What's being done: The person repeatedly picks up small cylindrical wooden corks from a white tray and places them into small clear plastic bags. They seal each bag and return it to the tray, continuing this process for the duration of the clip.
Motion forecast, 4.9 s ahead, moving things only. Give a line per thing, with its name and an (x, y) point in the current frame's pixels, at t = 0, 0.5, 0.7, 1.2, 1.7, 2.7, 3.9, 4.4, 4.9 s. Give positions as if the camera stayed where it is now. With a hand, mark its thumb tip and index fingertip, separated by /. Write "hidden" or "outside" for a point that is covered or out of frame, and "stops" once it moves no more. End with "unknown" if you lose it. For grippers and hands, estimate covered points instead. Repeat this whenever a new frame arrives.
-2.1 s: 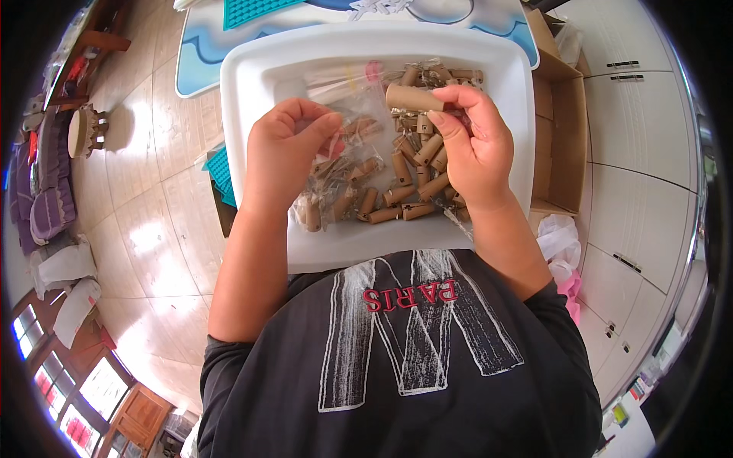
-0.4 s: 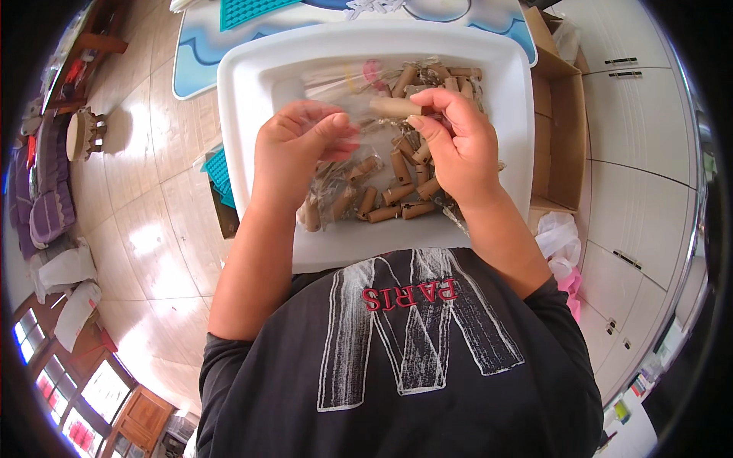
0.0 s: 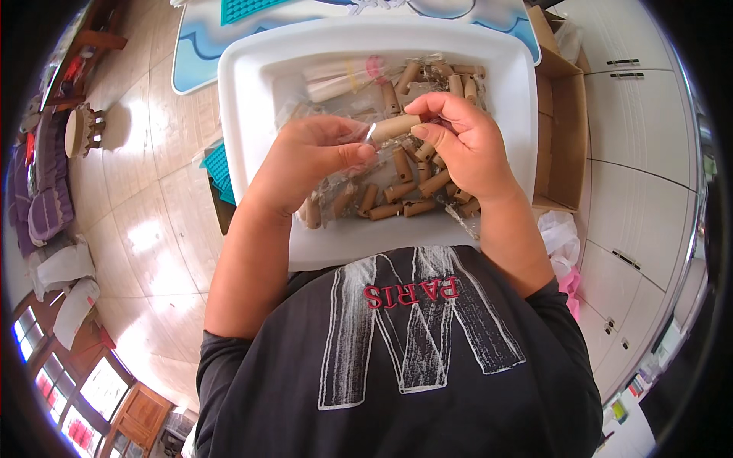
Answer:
wooden cork with cord: (394, 127) (393, 133) (387, 134) (383, 138) (388, 147) hidden (373, 136) (383, 133) (384, 141)
small clear plastic bag: (356, 147) (351, 153) (355, 153) (364, 161) (379, 145) (520, 367) (385, 126) (386, 124) (382, 141)
left hand: (369, 149)/(364, 132) (364, 137)/(374, 130) (365, 139)/(374, 121) (377, 150)/(375, 120) (380, 166)/(373, 135) outside/(468, 443) (394, 147)/(376, 100) (362, 119)/(374, 118) (365, 116)/(369, 121)
right hand: (417, 127)/(414, 109) (414, 137)/(406, 120) (409, 136)/(401, 117) (401, 137)/(394, 116) (410, 156)/(409, 136) (522, 390)/(529, 398) (433, 102)/(433, 93) (417, 115)/(420, 96) (402, 129)/(399, 118)

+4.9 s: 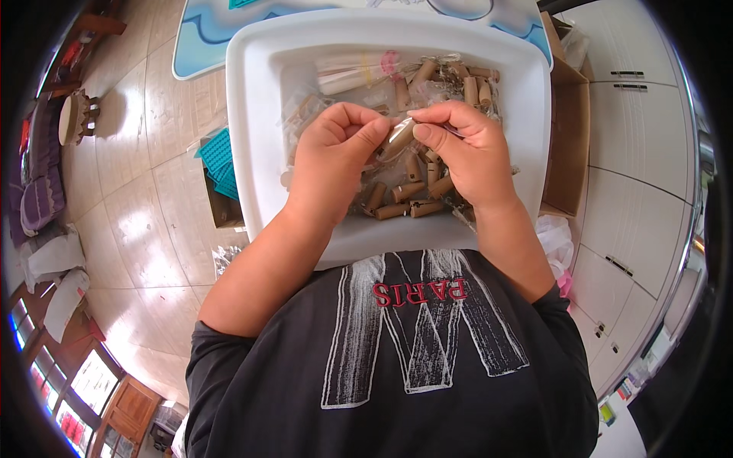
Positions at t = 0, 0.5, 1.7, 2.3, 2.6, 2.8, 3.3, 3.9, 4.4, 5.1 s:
wooden cork with cord: (396, 140) (393, 154) (402, 151) (399, 157) (346, 132) (332, 132) (298, 131) stops
small clear plastic bag: (394, 140) (392, 149) (399, 147) (399, 151) (349, 128) (335, 127) (299, 126) stops
thin plastic peel strip: hidden hidden hidden hidden hidden hidden hidden hidden (430, 93) (510, 117)
left hand: (382, 113)/(383, 118) (381, 113)/(382, 115) (381, 115)/(381, 111) (379, 126)/(383, 125) (332, 100)/(325, 81) (312, 105)/(311, 75) (379, 143)/(386, 124) (450, 175)/(453, 168) (407, 97)/(423, 89) (419, 98)/(408, 82)
right hand: (418, 129)/(415, 118) (410, 139)/(407, 127) (423, 118)/(420, 115) (430, 117)/(421, 122) (427, 122)/(428, 123) (421, 146)/(424, 144) (537, 141)/(533, 138) (457, 151)/(463, 154) (455, 108)/(455, 101) (460, 129)/(459, 127)

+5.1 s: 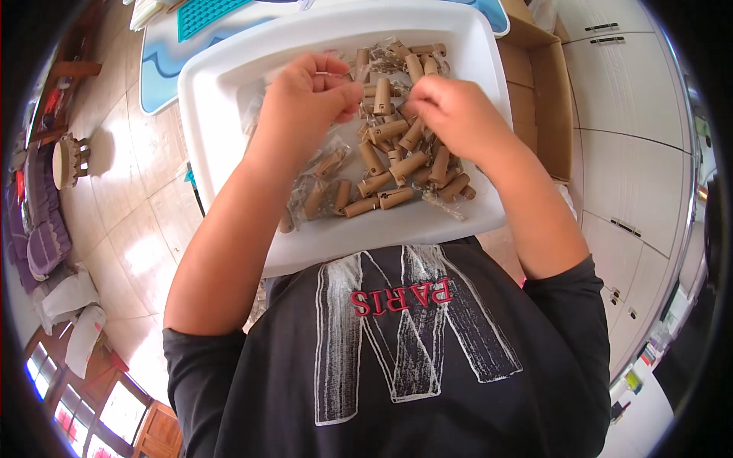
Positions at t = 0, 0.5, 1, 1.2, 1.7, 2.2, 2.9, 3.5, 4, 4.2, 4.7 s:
wooden cork with cord: (389, 131) (389, 131) (389, 134) (386, 136) (382, 128) (376, 123) (356, 118) (362, 120) (385, 133) (385, 140) (371, 125)
thin plastic peel strip: (465, 85) (537, 101) hidden hidden hidden hidden hidden hidden hidden hidden hidden
left hand: (360, 85)/(350, 72) (406, 107)/(396, 80) (378, 148)/(370, 129) (375, 148)/(368, 129) (370, 139)/(364, 121) (366, 140)/(360, 118) (352, 136)/(339, 121) (362, 140)/(353, 118) (368, 154)/(357, 115) (368, 158)/(357, 129) (345, 123)/(349, 120)
right hand: (416, 109)/(416, 107) (560, 105)/(553, 109) (507, 178)/(503, 190) (487, 196)/(487, 198) (500, 217)/(506, 210) (525, 120)/(515, 102) (424, 116)/(417, 100) (386, 141)/(392, 109) (394, 141)/(395, 123) (393, 147)/(396, 130) (415, 106)/(388, 121)

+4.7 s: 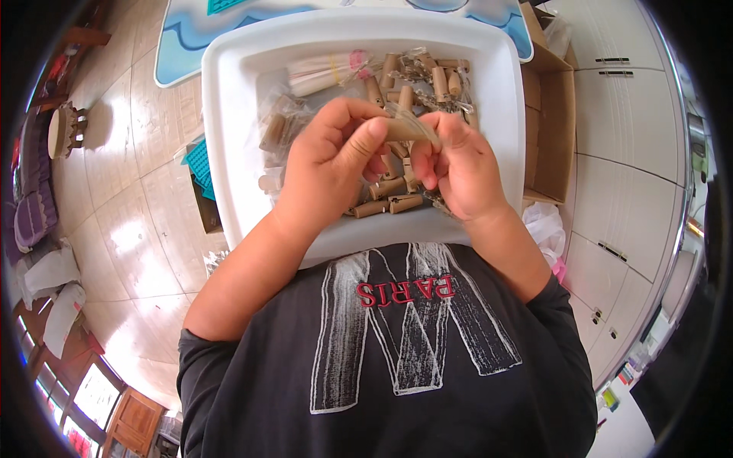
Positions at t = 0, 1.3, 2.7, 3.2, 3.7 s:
wooden cork with cord: (405, 131) (399, 131) (391, 123) (404, 145) (413, 117)
left hand: (381, 125)/(381, 122) (377, 129)/(388, 123) (374, 138)/(376, 117) (381, 125)/(388, 138) (301, 70)/(279, 80)
right hand: (446, 118)/(415, 128) (440, 127)/(435, 113) (473, 116)/(459, 108) (416, 159)/(415, 137) (423, 131)/(423, 104)

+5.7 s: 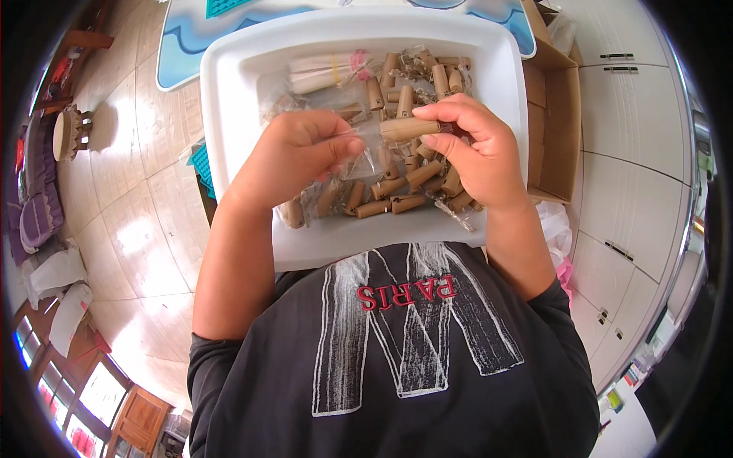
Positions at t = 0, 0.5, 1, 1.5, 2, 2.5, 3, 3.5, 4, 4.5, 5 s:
wooden cork with cord: (409, 128) (402, 138) (388, 138) (375, 152) (393, 169) (380, 150) (385, 156) (387, 163) hidden hidden hidden
small clear plastic bag: (362, 149) (360, 156) (374, 163) (371, 158) (393, 167) (382, 143) (390, 150) (392, 157) hidden hidden hidden
wooden cork with cord: (424, 174) (424, 174) (424, 174) (424, 174) (424, 174) (424, 174) (424, 174) (424, 174) (424, 174) (422, 153) (398, 147)
left hand: (358, 142)/(350, 150) (377, 154)/(377, 147) (391, 144)/(392, 142) (375, 120)/(387, 118) (400, 139)/(407, 126) (372, 115)/(377, 112) (369, 116)/(372, 115) (362, 126)/(374, 124) (330, 139)/(327, 121) (411, 167)/(397, 150) (393, 161)/(385, 137)
right hand: (429, 137)/(424, 112) (422, 147)/(414, 122) (410, 146)/(413, 132) (401, 147)/(400, 139) (410, 124)/(419, 118) (492, 90)/(478, 89) (422, 120)/(422, 120) (427, 115)/(418, 119) (516, 83)/(493, 80) (519, 86)/(497, 80) (479, 89)/(458, 82)

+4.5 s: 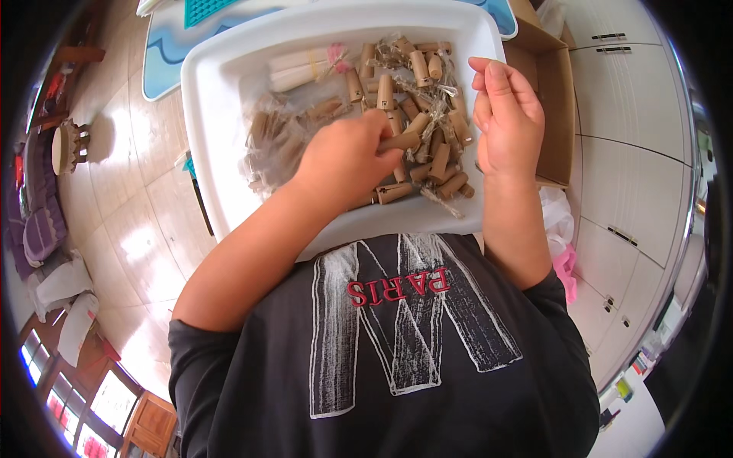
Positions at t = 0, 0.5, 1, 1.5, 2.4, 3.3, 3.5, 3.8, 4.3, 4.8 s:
wooden cork with cord: (400, 142) (365, 136) (365, 129) (359, 124) (367, 127) (409, 82) (398, 89) (399, 91) (404, 84) (376, 111)
small clear plastic bag: hidden hidden hidden hidden hidden hidden hidden (294, 76) (326, 118) (330, 144)
left hand: (393, 157)/(378, 140) (367, 151)/(358, 128) (363, 144)/(355, 124) (341, 116)/(350, 117) (359, 141)/(352, 116) (268, 69)/(252, 73) (282, 67)/(261, 72) (259, 78)/(257, 79) (310, 109)/(306, 113) (334, 132)/(328, 126)
right hand: (497, 65)/(474, 61) (453, 71)/(433, 66) (425, 94)/(405, 75) (441, 86)/(441, 76) (388, 138)/(384, 110) (422, 97)/(421, 79) (418, 101)/(416, 81) (417, 104)/(415, 81) (422, 99)/(420, 75) (401, 121)/(393, 95)

